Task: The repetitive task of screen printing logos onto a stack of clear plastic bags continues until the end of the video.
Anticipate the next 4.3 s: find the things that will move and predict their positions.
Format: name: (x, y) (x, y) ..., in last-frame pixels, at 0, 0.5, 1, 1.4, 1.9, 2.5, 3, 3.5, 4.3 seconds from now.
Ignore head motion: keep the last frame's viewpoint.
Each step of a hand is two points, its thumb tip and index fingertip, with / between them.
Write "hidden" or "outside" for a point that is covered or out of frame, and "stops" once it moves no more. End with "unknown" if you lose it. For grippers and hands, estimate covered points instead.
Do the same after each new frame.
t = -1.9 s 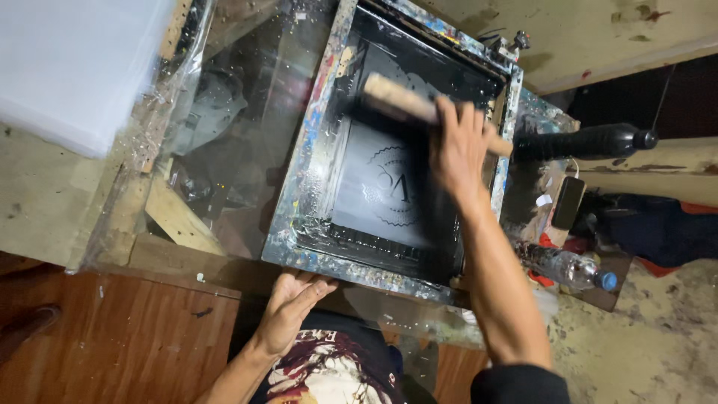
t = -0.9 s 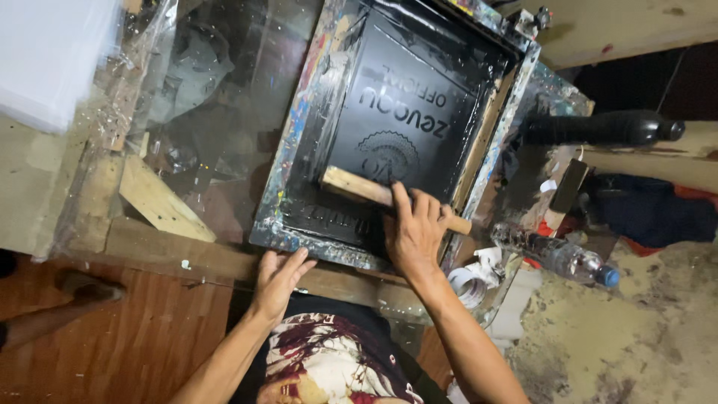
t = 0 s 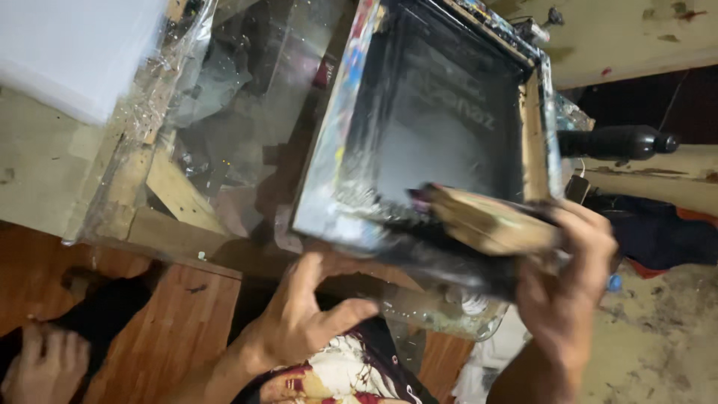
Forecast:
wooden squeegee: (494, 222) (504, 226) (515, 230) (525, 233) (482, 98) (449, 126) (415, 233) (406, 211) (458, 82)
paint-splattered screen printing frame: (438, 129) (534, 114) (526, 117) (462, 144) (415, 134) (418, 138) (413, 147) (415, 143) (411, 148)
left hand: (370, 306)/(360, 268) (312, 232)/(297, 201) (321, 220)/(303, 194) (371, 293)/(364, 276) (328, 261)/(296, 285) (327, 259)/(296, 288) (318, 258)/(317, 254) (316, 254)/(312, 262) (326, 277)/(294, 286)
right hand: (536, 256)/(551, 213) outside outside/(702, 168) (549, 266)/(590, 260) (481, 118)/(492, 89) (447, 134)/(447, 112) (422, 252)/(422, 217) (400, 231)/(409, 194) (468, 112)/(480, 71)

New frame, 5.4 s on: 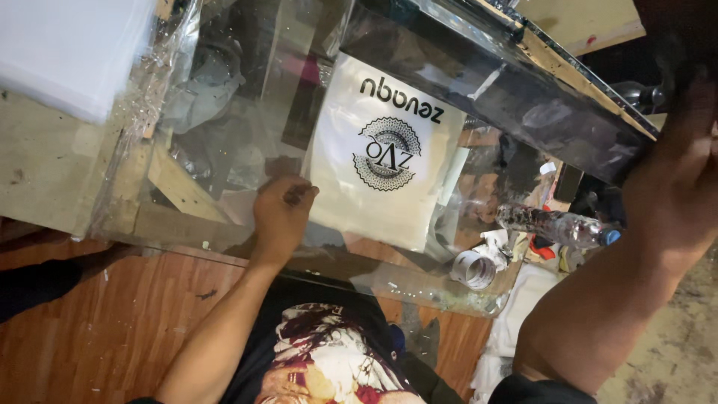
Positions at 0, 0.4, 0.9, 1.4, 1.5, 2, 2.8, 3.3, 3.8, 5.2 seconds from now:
wooden squeegee: hidden hidden (680, 73) (475, 200) (459, 210) (467, 25) (408, 198) (408, 197) (445, 38) (434, 34)
paint-splattered screen printing frame: (505, 73) (507, 75) (496, 86) (429, 113) (423, 110) (395, 123) (406, 122) (404, 126) (400, 128) (397, 126)
clear plastic bag: (381, 151) (388, 155) (283, 160) (148, 159) (148, 159) (148, 159) hidden hidden hidden hidden
left hand: (314, 189)/(311, 189) (331, 199)/(330, 190) (189, 197)/(181, 180) (291, 263)/(250, 222) (346, 277)/(314, 249) (327, 253)/(309, 257) (327, 256)/(305, 259) (325, 265)/(310, 240) (321, 252)/(309, 234) (327, 241)/(304, 265)
right hand: (691, 88)/(686, 86) (695, 89)/(683, 81) (675, 107)/(703, 83) (506, 214)/(529, 210) (478, 220)/(491, 210) (466, 53)/(467, 12) (409, 198)/(403, 181) (413, 212)/(406, 184) (444, 66)/(442, 24) (432, 66)/(442, 10)

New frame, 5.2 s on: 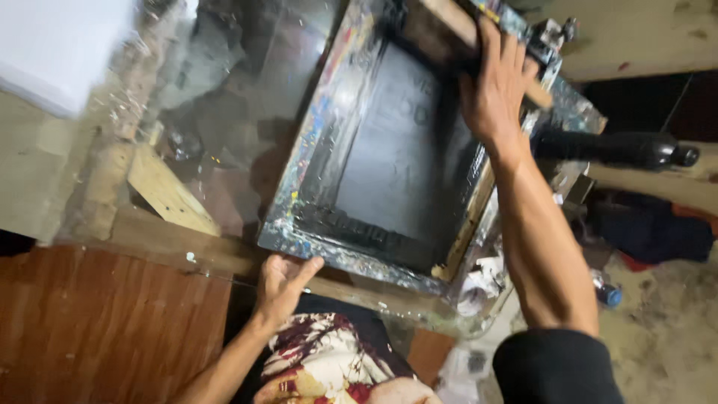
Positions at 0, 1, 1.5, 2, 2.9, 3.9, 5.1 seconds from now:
wooden squeegee: (471, 47) hidden hidden hidden (486, 34) (401, 211) (625, 265)
paint-splattered screen printing frame: (413, 144) hidden hidden hidden (410, 133) (417, 134) (470, 156)
clear plastic bag: hidden (387, 190) (387, 194) (253, 154) hidden hidden hidden
left hand: (322, 262)/(294, 287) (312, 213)/(302, 194) (330, 225)/(324, 209) (176, 233)/(130, 209) (321, 279)/(299, 274) (314, 251)/(304, 241) (381, 294)/(366, 230)

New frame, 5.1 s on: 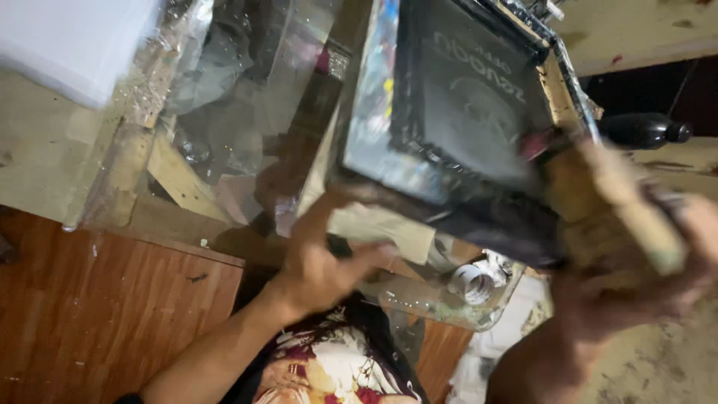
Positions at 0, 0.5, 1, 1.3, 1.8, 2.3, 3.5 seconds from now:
wooden squeegee: (611, 208) (663, 167) (717, 124) outside (483, 232) (409, 238) (407, 209)
paint-splattered screen printing frame: (466, 118) (511, 104) (540, 96) (525, 110) (448, 138) (422, 134) (418, 134)
clear plastic bag: (365, 222) (389, 153) (394, 156) (367, 157) (195, 130) (184, 139) hidden
left hand: (390, 250)/(375, 196) (310, 200)/(304, 179) (335, 202)/(327, 195) (286, 184)/(286, 177) (174, 231)/(113, 216) (327, 282)/(297, 263) (317, 248)/(308, 240)

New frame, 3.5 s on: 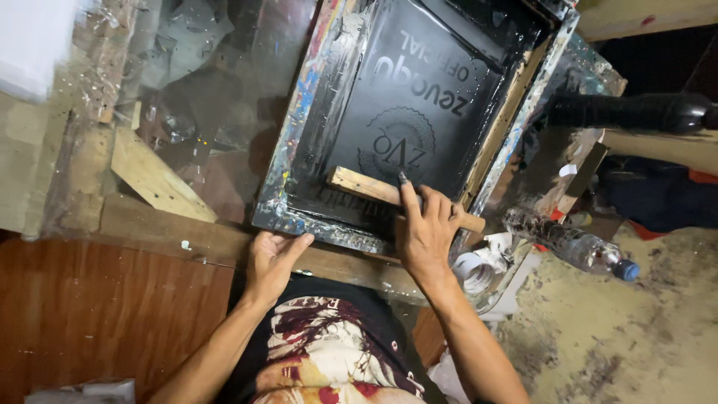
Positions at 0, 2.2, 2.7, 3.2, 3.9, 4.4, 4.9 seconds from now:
wooden squeegee: (404, 200) outside (488, 259) (508, 16) (405, 211) (412, 169) (467, 1)
paint-splattered screen printing frame: (417, 112) (526, 110) (455, 128) (410, 104) (419, 119) (418, 112) (407, 109)
clear plastic bag: hidden (347, 182) (201, 141) (201, 141) hidden hidden hidden
left hand: (308, 241)/(298, 230) (254, 188)/(248, 181) (317, 297)/(308, 267) (325, 265)/(298, 261) (309, 252)/(299, 247) (313, 240)/(307, 237) (316, 242)/(312, 263)
right hand: (398, 219)/(405, 182) outside (514, 267)/(538, 271) (501, 54)/outside (407, 225)/(403, 196) (408, 187)/(413, 153) (460, 41)/outside

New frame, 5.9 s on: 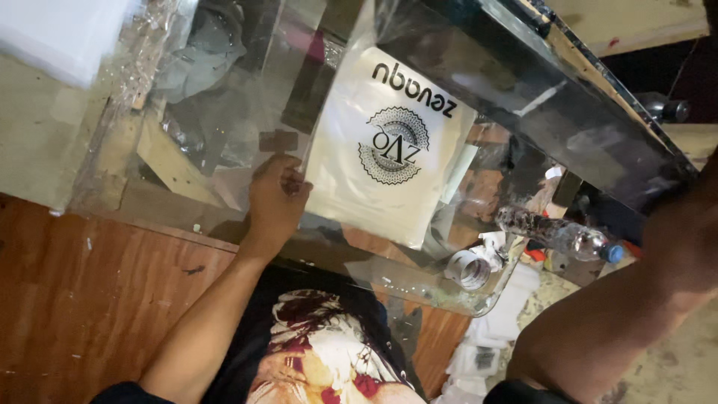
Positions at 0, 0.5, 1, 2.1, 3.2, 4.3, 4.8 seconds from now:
wooden squeegee: hidden hidden hidden (440, 123) (412, 152) (631, 182) hidden
paint-splattered screen printing frame: hidden hidden hidden (418, 114) (416, 120) (478, 96) hidden
clear plastic bag: (387, 140) (391, 143) (268, 120) (176, 120) hidden hidden hidden
clear plastic bag: hidden hidden (386, 188) (386, 188) (386, 188) (386, 188) (391, 136)
left hand: (309, 186)/(300, 165) (325, 184)/(317, 170) (175, 165)/(151, 145) (332, 262)/(308, 248) (314, 238)/(312, 236) (376, 227)/(358, 174) (314, 189)/(305, 168)

